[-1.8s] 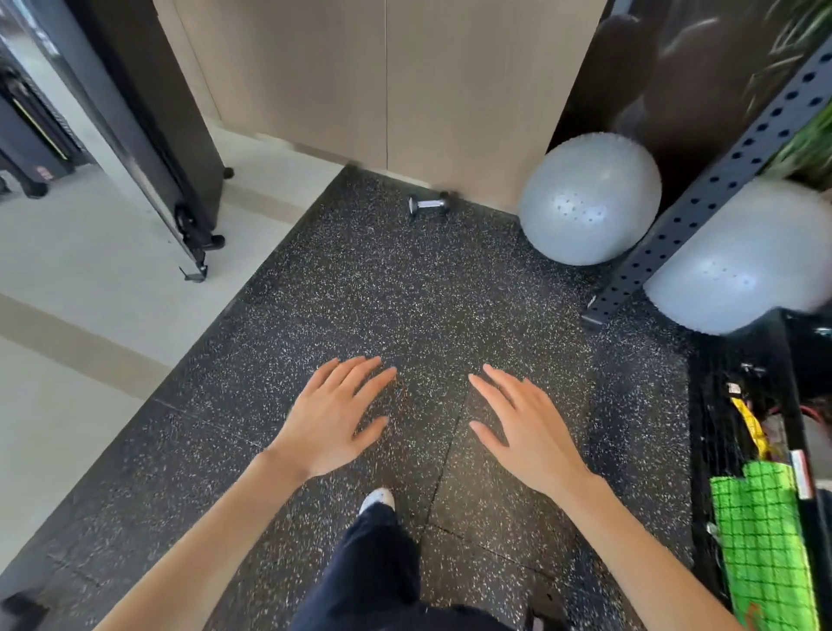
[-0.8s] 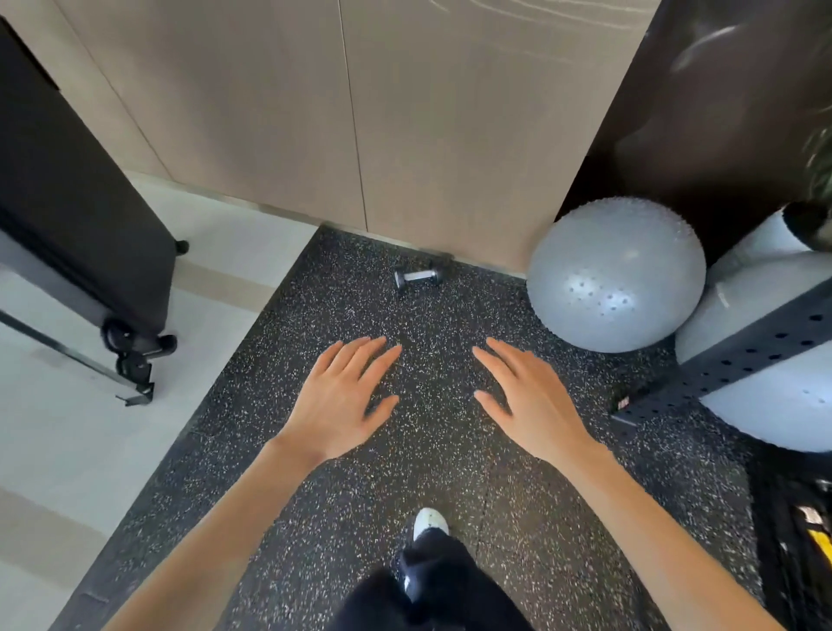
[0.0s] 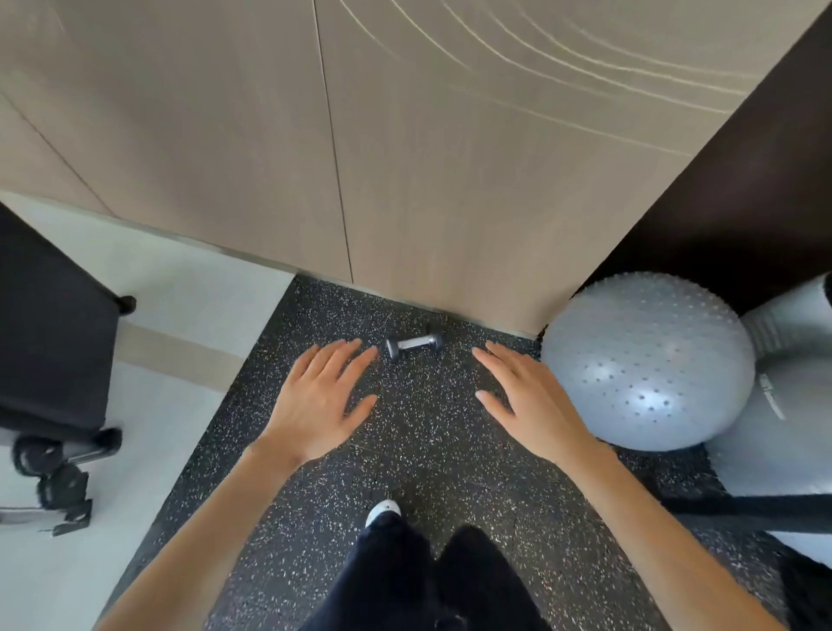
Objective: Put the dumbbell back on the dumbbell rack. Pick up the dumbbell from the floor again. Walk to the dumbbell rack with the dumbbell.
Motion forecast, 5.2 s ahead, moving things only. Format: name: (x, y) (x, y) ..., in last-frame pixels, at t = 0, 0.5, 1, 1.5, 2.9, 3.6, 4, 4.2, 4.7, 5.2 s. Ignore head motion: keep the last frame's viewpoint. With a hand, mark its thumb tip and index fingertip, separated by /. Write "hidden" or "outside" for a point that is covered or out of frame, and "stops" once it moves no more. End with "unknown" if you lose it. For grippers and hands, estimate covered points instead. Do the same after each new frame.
black 2 kg dumbbell: (415, 343) (415, 343) (415, 343) (415, 343) (433, 338) (522, 212) (587, 244) (618, 276) (564, 329) (408, 416)
left hand: (374, 393)/(369, 353) (373, 298)/(364, 278) (389, 284)/(385, 270) (396, 343)/(393, 329) (381, 339)/(376, 325) (430, 208)/(430, 187) (505, 198)/(508, 181) (549, 206)/(559, 192) (591, 249)/(623, 255) (537, 373)/(573, 413)
right hand: (479, 391)/(478, 347) (445, 295)/(442, 271) (422, 283)/(419, 269) (405, 335)/(403, 322) (415, 335)/(417, 334) (486, 188)/(491, 206) (550, 214)/(560, 221) (586, 242)/(599, 251) (570, 288)/(583, 318) (461, 399)/(454, 437)

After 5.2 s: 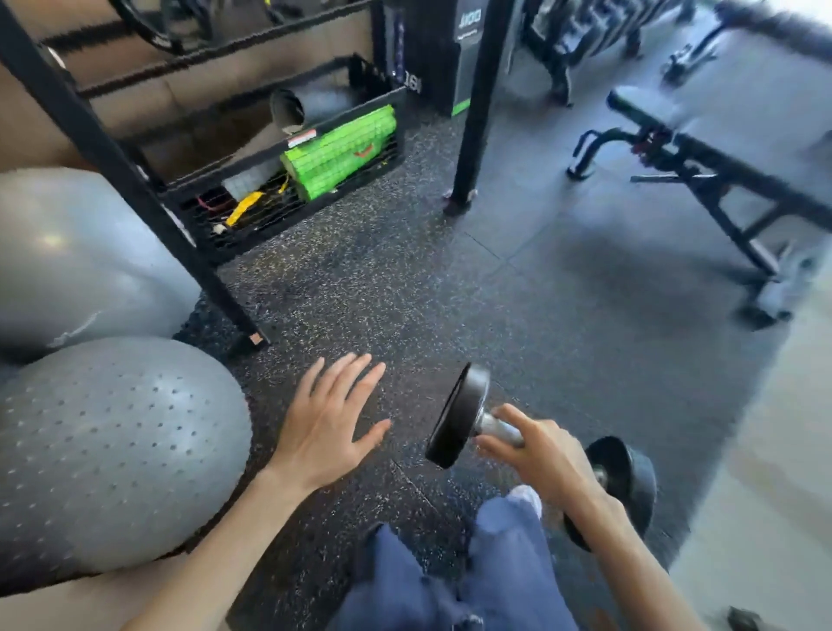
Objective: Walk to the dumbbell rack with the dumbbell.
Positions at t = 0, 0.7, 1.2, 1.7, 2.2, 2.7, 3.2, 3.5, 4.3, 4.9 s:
black 2 kg dumbbell: (539, 450) outside outside outside outside outside outside outside outside outside
left hand: (388, 417)/(376, 370) (744, 337)/(717, 300) (826, 292)/(815, 264) outside outside outside outside outside outside outside
right hand: (474, 439)/(489, 416) (825, 388)/(831, 383) outside outside outside outside outside outside outside outside

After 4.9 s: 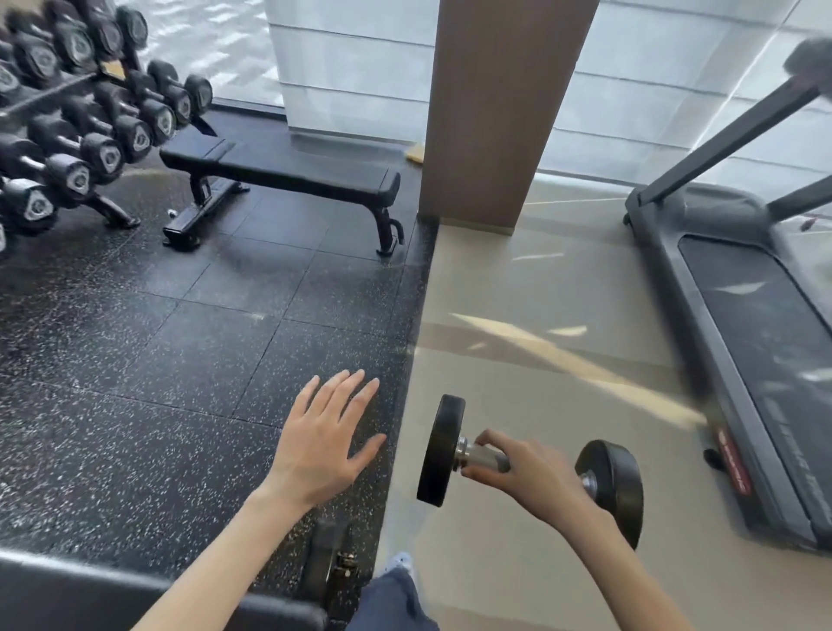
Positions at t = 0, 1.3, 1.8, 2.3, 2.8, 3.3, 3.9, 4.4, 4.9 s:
black 2 kg dumbbell: (526, 468) (484, 173) (448, 102) (446, 82) (435, 57) (405, 46) (367, 21) (346, 16) outside
left hand: (380, 434)/(369, 386) (418, 169)/(406, 161) (392, 102)/(384, 98) (398, 88)/(390, 85) (397, 63)/(384, 62) (376, 52)/(364, 65) (349, 39)/(336, 46) (322, 28)/(310, 33) (293, 1)/(282, 5)
right hand: (462, 466)/(474, 449) (454, 174)/(460, 177) (422, 101)/(431, 108) (426, 81)/(430, 87) (421, 59)/(421, 63) (395, 48)/(392, 53) (359, 25)/(356, 29) (338, 18)/(334, 25) outside

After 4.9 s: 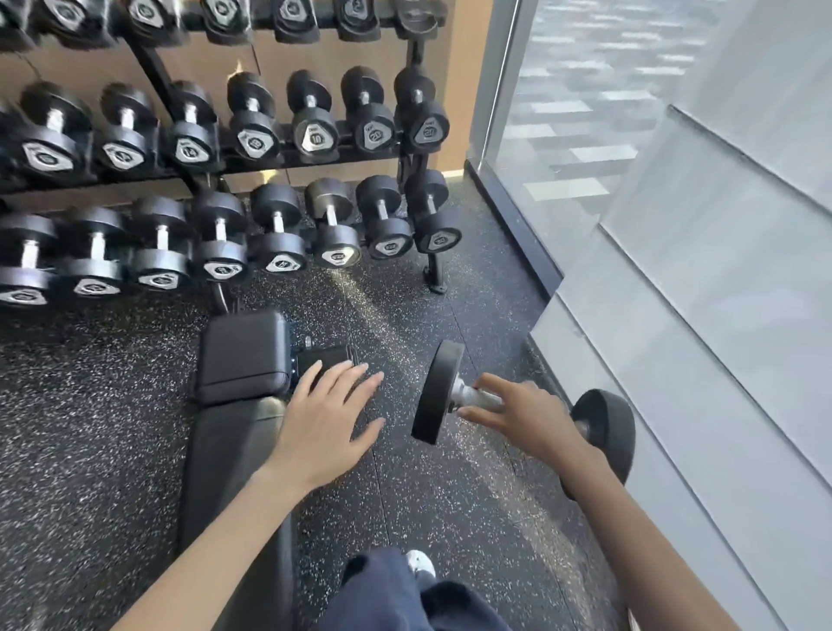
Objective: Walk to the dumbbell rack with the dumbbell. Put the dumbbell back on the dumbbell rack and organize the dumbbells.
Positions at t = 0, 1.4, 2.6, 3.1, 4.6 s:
black 2 kg dumbbell: (520, 411) (505, 110) (466, 15) outside outside
left hand: (379, 416)/(372, 382) (440, 103)/(428, 103) (436, 35)/(422, 38) (430, 14)/(414, 19) (414, 12)/(408, 3)
right hand: (454, 413)/(472, 390) (477, 104)/(479, 105) (456, 16)/(448, 19) outside (444, 1)/outside

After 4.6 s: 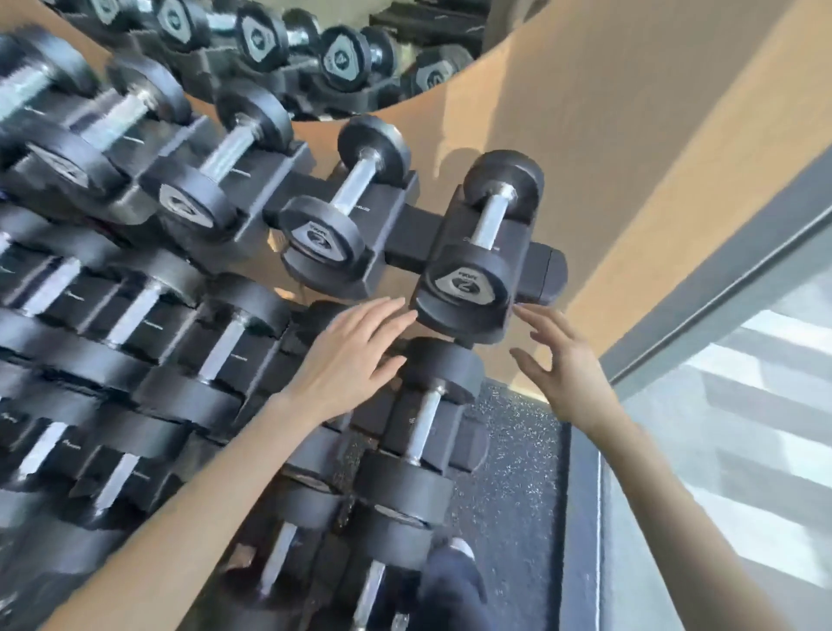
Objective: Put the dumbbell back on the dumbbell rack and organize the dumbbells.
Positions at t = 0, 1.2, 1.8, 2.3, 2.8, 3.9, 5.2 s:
left hand: (402, 352)/(408, 312) (314, 267)/(327, 241) (306, 230)/(309, 196) (309, 236)/(306, 217) (227, 306)/(230, 262) (82, 282)/(87, 227) (162, 201)/(175, 168)
right hand: (512, 348)/(511, 308) (468, 277)/(465, 246) (331, 255)/(350, 239) (333, 246)/(351, 229) (331, 352)/(345, 292) (166, 288)/(175, 235) (197, 199)/(207, 165)

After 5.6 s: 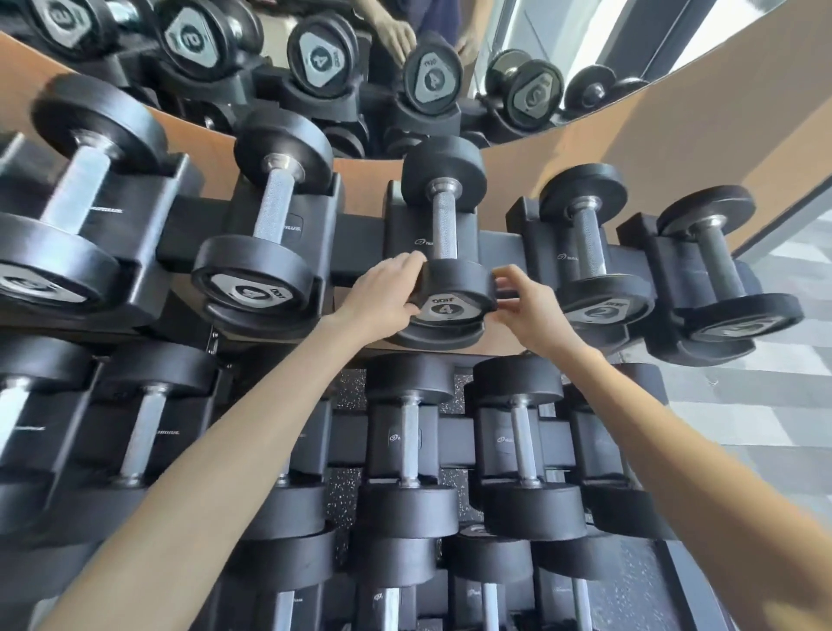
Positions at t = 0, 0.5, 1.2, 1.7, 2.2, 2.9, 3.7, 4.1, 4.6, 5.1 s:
black 4 kg dumbbell: (273, 208) (273, 208) (273, 208) (273, 208) (273, 208) (254, 201) (257, 211) (257, 211) (257, 211) (249, 204)
left hand: (416, 303)/(418, 266) (406, 305)/(407, 256) (323, 613)/(320, 519) (176, 602)/(162, 501) (210, 305)/(208, 238) (215, 266)/(222, 226) (96, 319)/(96, 262) outside (197, 303)/(191, 227) (229, 287)/(214, 245)
right hand: (492, 320)/(490, 285) (478, 320)/(489, 282) (502, 613)/(534, 527) (405, 570)/(414, 486) (318, 331)/(325, 269) (289, 287)/(291, 246) (251, 326)/(258, 242) (175, 469)/(178, 386) (285, 318)/(300, 255) (279, 292)/(290, 265)

